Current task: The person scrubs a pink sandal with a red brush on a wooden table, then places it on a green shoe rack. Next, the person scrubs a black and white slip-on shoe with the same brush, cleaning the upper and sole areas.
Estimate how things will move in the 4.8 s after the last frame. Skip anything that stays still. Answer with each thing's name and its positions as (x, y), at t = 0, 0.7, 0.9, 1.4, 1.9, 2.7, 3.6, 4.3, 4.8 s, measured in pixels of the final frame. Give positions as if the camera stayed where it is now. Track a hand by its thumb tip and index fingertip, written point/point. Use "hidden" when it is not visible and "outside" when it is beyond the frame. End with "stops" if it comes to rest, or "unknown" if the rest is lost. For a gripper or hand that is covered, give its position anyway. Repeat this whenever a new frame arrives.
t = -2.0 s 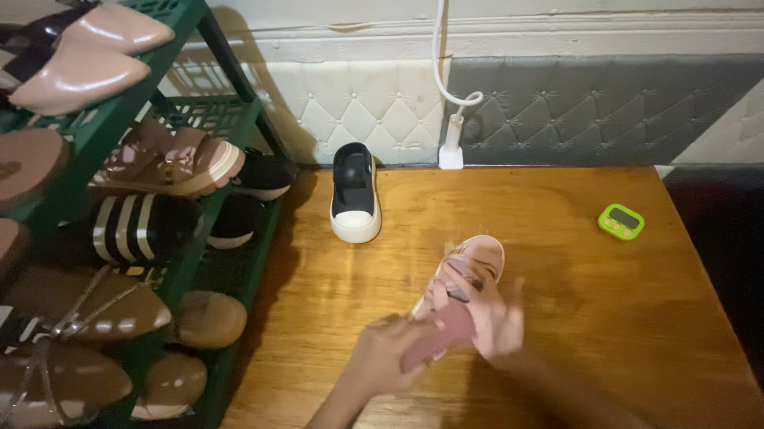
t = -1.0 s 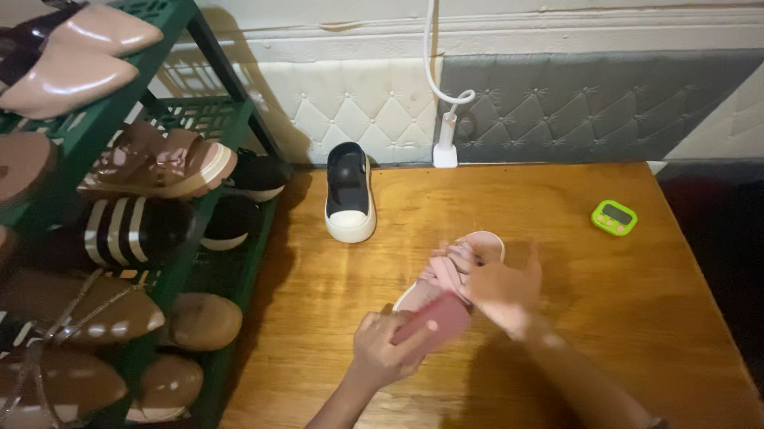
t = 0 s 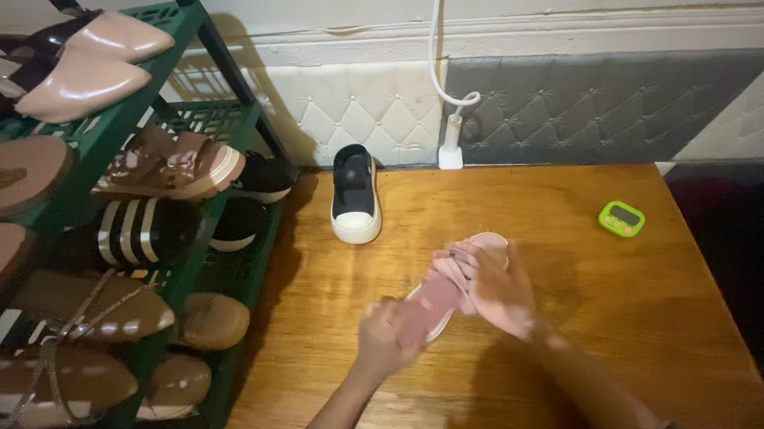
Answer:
red scrub brush: (427, 311) (413, 293) (458, 340) (417, 294) (441, 325) (416, 289) (454, 332) (448, 310) (461, 326)
left hand: (425, 337)/(421, 307) (414, 315)/(407, 285) (442, 357)/(457, 340) (415, 320)/(408, 291) (425, 351)/(436, 317) (405, 312)/(416, 279) (441, 352)/(448, 326) (440, 335)/(452, 309) (450, 349)/(462, 321)
right hand: (516, 239)/(448, 245) (504, 243)/(446, 256) (505, 246)/(448, 258) (501, 252)/(446, 263) (501, 258)/(448, 267) (508, 266)/(456, 262) (527, 257)/(458, 253) (557, 218)/(468, 214) (560, 214)/(475, 210)

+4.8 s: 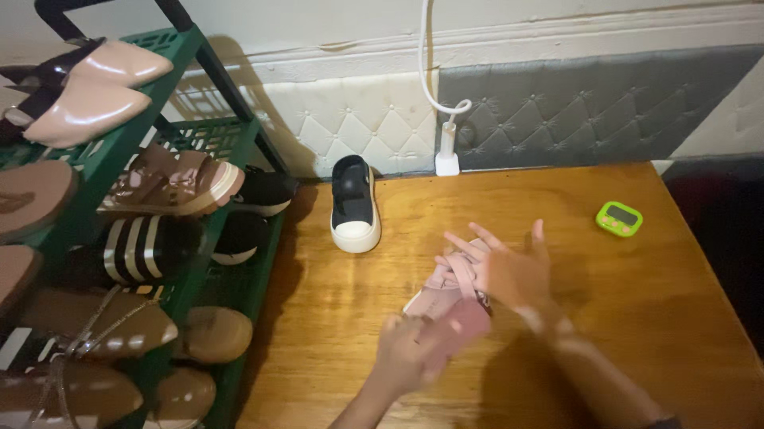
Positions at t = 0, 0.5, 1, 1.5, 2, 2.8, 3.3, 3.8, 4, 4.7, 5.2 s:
pink sandal: (450, 285) (449, 292) (452, 291) (452, 292) (455, 292) (467, 321) (482, 333) (485, 338) (486, 336) stops
red scrub brush: (454, 332) (372, 285) (401, 279) (428, 270) (393, 254) (401, 257) (458, 298) (464, 302) (471, 309) (485, 336) (485, 330)
left hand: (443, 356)/(454, 328) (381, 302)/(362, 277) (404, 299)/(390, 267) (422, 292)/(423, 256) (399, 272)/(386, 244) (404, 275)/(391, 248) (452, 324)/(457, 288) (464, 329)/(462, 286) (465, 341)/(464, 298) (480, 366)/(477, 325) (478, 357)/(480, 315)
right hand: (547, 219)/(464, 217) (466, 279)/(458, 275) (471, 279)/(465, 276) (475, 285)/(470, 262) (413, 354)/(416, 312) (460, 361)/(469, 350) (477, 356)/(491, 320) (536, 297)/(494, 284) (534, 280)/(506, 274) (521, 293)/(492, 276) (523, 297)/(494, 279)

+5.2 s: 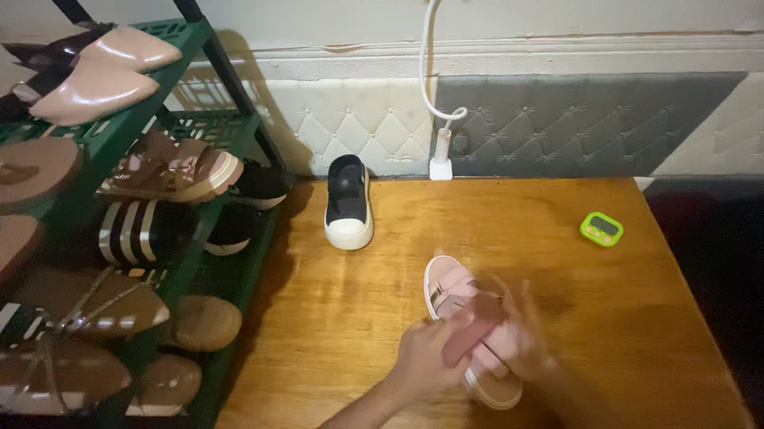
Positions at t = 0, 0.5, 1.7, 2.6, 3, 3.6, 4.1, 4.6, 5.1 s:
pink sandal: (473, 330) (476, 332) (471, 333) (469, 315) (446, 300) (450, 299) (450, 299) (449, 301) (439, 299)
red scrub brush: (473, 329) (491, 289) (441, 297) (376, 280) (439, 315) (466, 351) (406, 291) (400, 286) (432, 302)
left hand: (466, 355)/(468, 315) (490, 305)/(489, 273) (434, 323)/(437, 285) (384, 298)/(366, 271) (432, 336)/(425, 303) (447, 359)/(456, 339) (412, 312)/(405, 297) (404, 302)/(391, 280) (432, 327)/(428, 295)
right hand: (510, 298)/(483, 281) (515, 319)/(486, 294) (467, 350)/(469, 299) (498, 326)/(477, 314) (508, 295)/(479, 297) (508, 309)/(479, 309) (515, 312)/(485, 310) (509, 309)/(481, 298) (465, 352)/(478, 304)

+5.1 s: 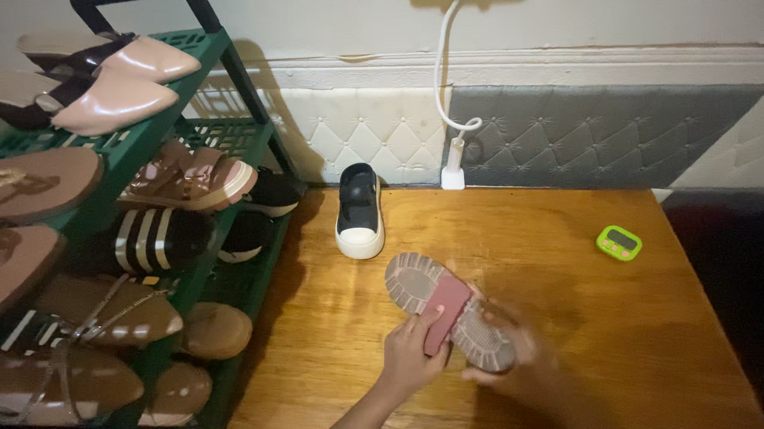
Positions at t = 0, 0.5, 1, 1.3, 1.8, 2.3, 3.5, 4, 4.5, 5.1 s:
red scrub brush: (443, 313) (463, 349) (445, 322) (486, 364) (468, 344) (442, 324) (448, 332) (467, 340) (379, 269) (375, 272)
left hand: (443, 339)/(439, 307) (454, 356)/(453, 338) (439, 348)/(443, 336) (470, 381)/(473, 355) (461, 373)/(456, 338) (443, 345)/(438, 321) (444, 354)/(444, 327) (446, 363)/(452, 324) (399, 270)/(376, 243) outside
right hand: (477, 366)/(490, 317) (469, 367)/(489, 328) (476, 376)/(503, 332) (470, 375)/(502, 331) (470, 373)/(509, 329) (473, 377)/(496, 332) (475, 384)/(492, 320) (471, 376)/(519, 333) (469, 376)/(485, 343) (478, 373)/(491, 337)

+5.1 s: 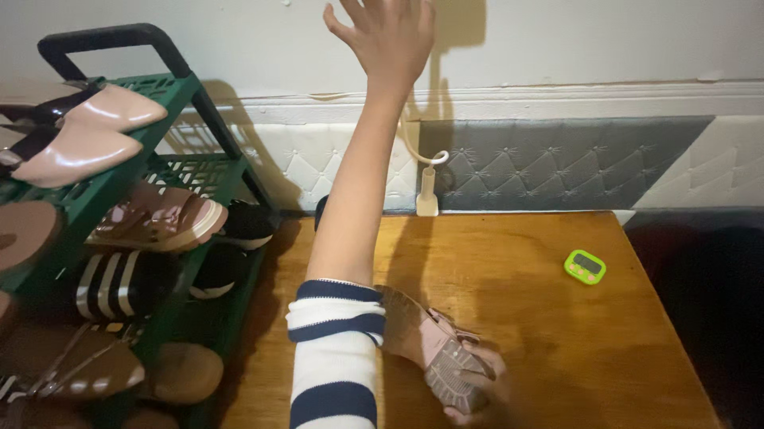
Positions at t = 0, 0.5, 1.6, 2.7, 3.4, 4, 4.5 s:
red scrub brush: (342, 307) (338, 310) (411, 354) (399, 351) (408, 347) (410, 347) (384, 321)
left hand: outside (397, 191)/(372, 141) (419, 372)/(413, 346) (408, 351)/(402, 340) (410, 354)/(406, 325) (420, 366)/(418, 337) (395, 337)/(394, 309)
right hand: (453, 401)/(465, 364) (447, 401)/(459, 364) (437, 409)/(455, 367) (430, 406)/(441, 364) (438, 402)/(440, 354) (445, 400)/(447, 352) (466, 366)/(469, 338)

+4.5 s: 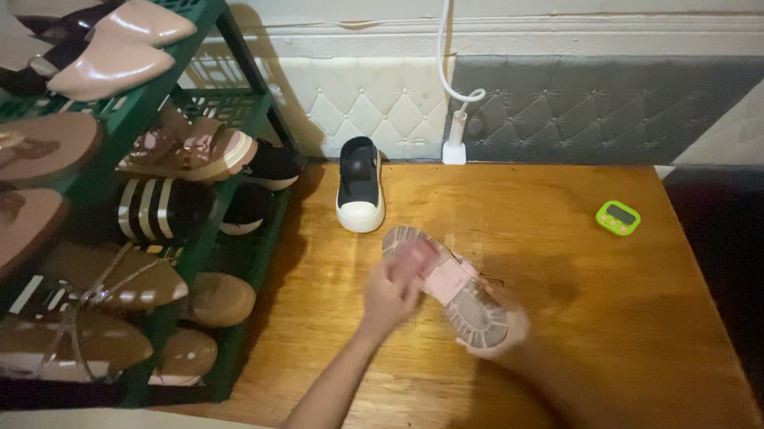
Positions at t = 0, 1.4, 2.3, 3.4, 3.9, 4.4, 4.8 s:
pink sandal: (448, 284) (445, 275) (424, 272) (365, 171) (244, 113) (209, 90) (221, 95)
red scrub brush: (409, 263) (359, 249) (362, 247) (360, 241) (353, 239) (345, 240) (346, 237)
left hand: (417, 282)/(417, 255) (366, 255)/(355, 236) (370, 255)/(359, 236) (376, 251)/(366, 230) (372, 248)/(363, 229) stops
right hand: (484, 313)/(488, 289) (447, 226)/(461, 243) (394, 324)/(406, 282) (383, 188)/(385, 169) (266, 111)/(264, 105) (195, 92)/(193, 66) (239, 81)/(264, 65)

